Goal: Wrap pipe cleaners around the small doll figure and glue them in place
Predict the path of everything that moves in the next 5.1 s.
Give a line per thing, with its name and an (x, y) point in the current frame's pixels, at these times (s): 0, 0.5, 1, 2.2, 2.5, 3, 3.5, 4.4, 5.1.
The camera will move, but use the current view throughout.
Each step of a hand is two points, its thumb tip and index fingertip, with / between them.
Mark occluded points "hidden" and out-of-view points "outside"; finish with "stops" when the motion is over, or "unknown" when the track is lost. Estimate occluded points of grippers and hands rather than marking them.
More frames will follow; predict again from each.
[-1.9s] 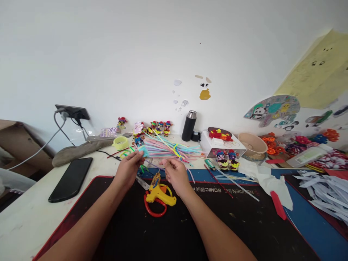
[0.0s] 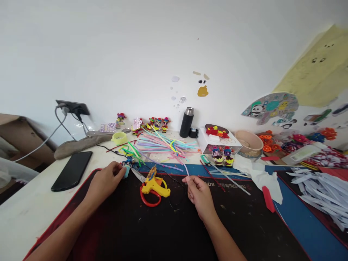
bundle of pastel pipe cleaners: (163, 144) (163, 144) (163, 144) (171, 143) (171, 132) (166, 137) (162, 142) (172, 136) (166, 142)
left hand: (126, 167)/(121, 172) (126, 167)/(121, 173) (124, 141)/(124, 147) (162, 147)/(165, 141) (160, 136)/(162, 132) unknown
right hand: (187, 175)/(183, 182) (182, 180)/(179, 186) (184, 176)/(180, 182) (175, 164)/(173, 169) (172, 167)/(169, 171) (169, 171)/(167, 174) (167, 174)/(165, 176) (164, 176)/(164, 177) (167, 175)/(165, 178)

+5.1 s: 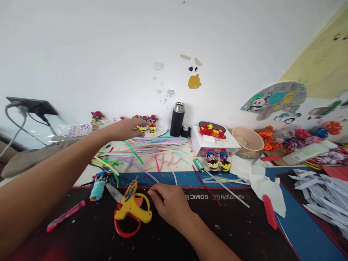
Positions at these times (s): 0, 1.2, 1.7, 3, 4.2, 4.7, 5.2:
small light-blue doll figure: (98, 187) (97, 186) (41, 180) hidden (56, 188) stops
left hand: (145, 133)/(149, 125) (103, 189)/(96, 188) (50, 182)/(37, 186) (84, 179)/(91, 182) (135, 172)/(138, 173) (139, 177)/(144, 172) (140, 179)/(145, 178)
right hand: (149, 192)/(148, 195) (152, 189)/(151, 194) (151, 191)/(151, 196) (149, 192)/(149, 197) (148, 167)/(150, 173) (148, 177)/(150, 183) (148, 178)/(151, 184)

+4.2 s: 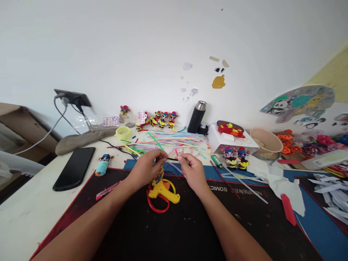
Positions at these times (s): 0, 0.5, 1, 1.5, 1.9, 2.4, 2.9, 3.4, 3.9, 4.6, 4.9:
black pipe cleaner: (172, 159) (172, 163) (172, 165) (183, 152) (182, 152) (180, 153) (177, 155) (175, 157) (171, 160) (166, 164) (165, 165)
left hand: (166, 159)/(167, 160) (168, 164)/(172, 160) (169, 166)/(172, 166) (138, 141)/(136, 148) (137, 154)/(141, 155) (145, 151)/(150, 143) (146, 143)/(145, 143) (145, 137)/(147, 134) (141, 147)/(141, 147) (134, 135)/(134, 135) (135, 141)/(133, 139)
right hand: (178, 155)/(177, 162) (176, 165)/(176, 171) (177, 165)/(177, 171) (191, 154)/(188, 162) (190, 155)/(187, 163) (189, 155)/(185, 162) (186, 157)/(184, 166) (185, 158)/(182, 165) (182, 161)/(178, 167) (178, 163)/(175, 170) (176, 165)/(174, 172)

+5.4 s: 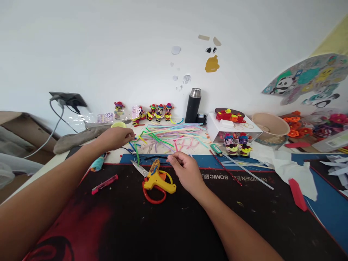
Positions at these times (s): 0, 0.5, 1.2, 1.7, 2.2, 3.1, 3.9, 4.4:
small light-blue doll figure: (98, 163) (98, 163) (98, 163) (98, 163) (95, 160) (108, 149) (110, 152) (110, 152)
black pipe cleaner: (157, 157) (154, 160) (154, 160) (154, 161) (152, 164) (152, 169) (155, 166) (164, 160)
left hand: (133, 137)/(131, 138) (137, 145)/(138, 145) (118, 144)/(117, 145) (107, 143)/(105, 144) (102, 164)/(91, 165) (112, 154)/(105, 157) (149, 162)/(148, 163) (161, 161)/(164, 163)
right hand: (168, 156)/(168, 163) (166, 159)/(167, 165) (166, 159)/(167, 167) (166, 160)/(167, 167) (164, 161)/(165, 169) (161, 167)/(163, 172) (162, 165)/(163, 171) (167, 159)/(168, 166)

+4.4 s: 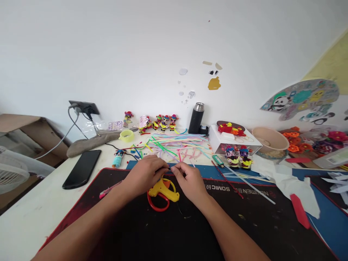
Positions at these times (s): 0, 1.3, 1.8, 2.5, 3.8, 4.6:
black pipe cleaner: (169, 167) (151, 151) (151, 153) (151, 153) (151, 152) (156, 167)
yellow hot glue gun: (162, 190) (159, 187) (176, 183) (206, 180) stops
left hand: (167, 169)/(168, 171) (150, 153)/(150, 155) (150, 155)/(151, 157) (151, 155)/(151, 157) (150, 155)/(150, 157) (158, 171)/(155, 172)
right hand: (172, 167)/(172, 174) (158, 199)/(163, 185) (177, 193)/(178, 180) (207, 188)/(207, 178) (158, 209)/(157, 196) (158, 198)/(164, 192)

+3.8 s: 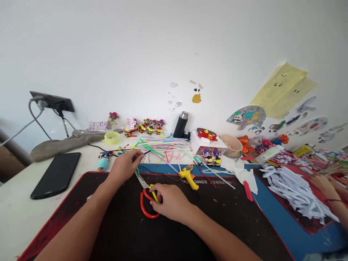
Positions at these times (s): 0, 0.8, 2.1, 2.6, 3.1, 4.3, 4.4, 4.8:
black pipe cleaner: (144, 153) (150, 167) (137, 147) (142, 151) (144, 153) stops
scissors with red and yellow handles: (147, 190) (156, 187) (160, 161) (165, 164) (163, 166) stops
left hand: (143, 155)/(143, 158) (153, 169)/(148, 171) (136, 148)/(135, 150) (141, 152)/(139, 155) (144, 155)/(143, 157) stops
right hand: (152, 204)/(149, 194) (153, 193)/(157, 188) (161, 162)/(144, 166) (153, 165)/(146, 171) (148, 170)/(145, 173) stops

